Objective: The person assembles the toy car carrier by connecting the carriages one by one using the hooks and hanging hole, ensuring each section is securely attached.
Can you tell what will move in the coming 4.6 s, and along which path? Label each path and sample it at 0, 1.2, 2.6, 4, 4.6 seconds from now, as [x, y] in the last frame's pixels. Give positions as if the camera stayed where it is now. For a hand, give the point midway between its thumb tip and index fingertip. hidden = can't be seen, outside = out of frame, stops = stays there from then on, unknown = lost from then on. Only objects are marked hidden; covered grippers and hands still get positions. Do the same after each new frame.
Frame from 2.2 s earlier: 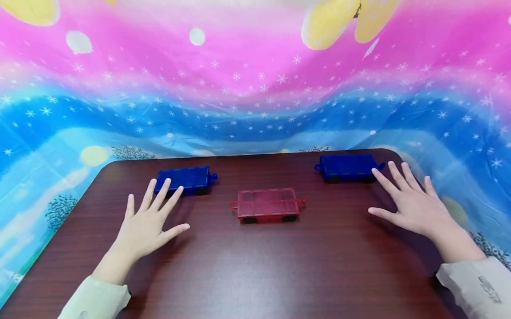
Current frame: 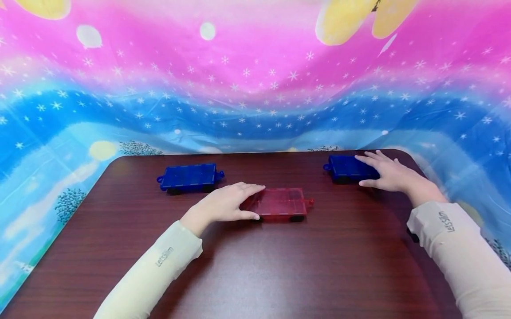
blue toy carriage: [357, 168] [361, 172] [352, 189] [344, 200] [342, 203]
right hand: [360, 170] [366, 174] [361, 191] [350, 200] [349, 202]

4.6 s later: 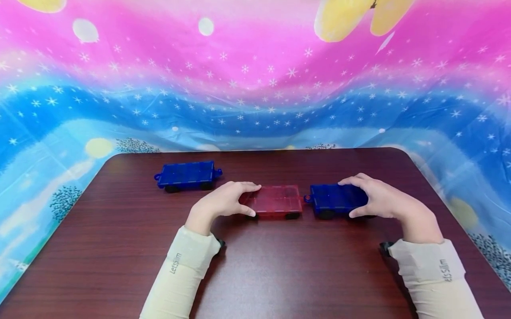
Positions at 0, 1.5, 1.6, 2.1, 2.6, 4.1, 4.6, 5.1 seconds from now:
blue toy carriage: [188, 175] [188, 175] [188, 175] [188, 175] [188, 175] [188, 179] [186, 183] [186, 188]
right hand: [346, 199] [338, 192] [334, 190] [308, 190] [287, 195] [280, 201] stops

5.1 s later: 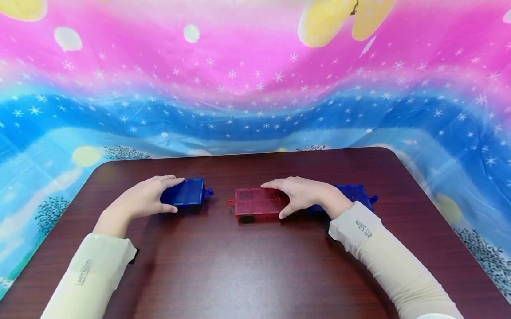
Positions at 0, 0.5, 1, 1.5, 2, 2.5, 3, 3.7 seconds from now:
blue toy carriage: [177, 194] [181, 199] [184, 205] [190, 205] [195, 206] stops

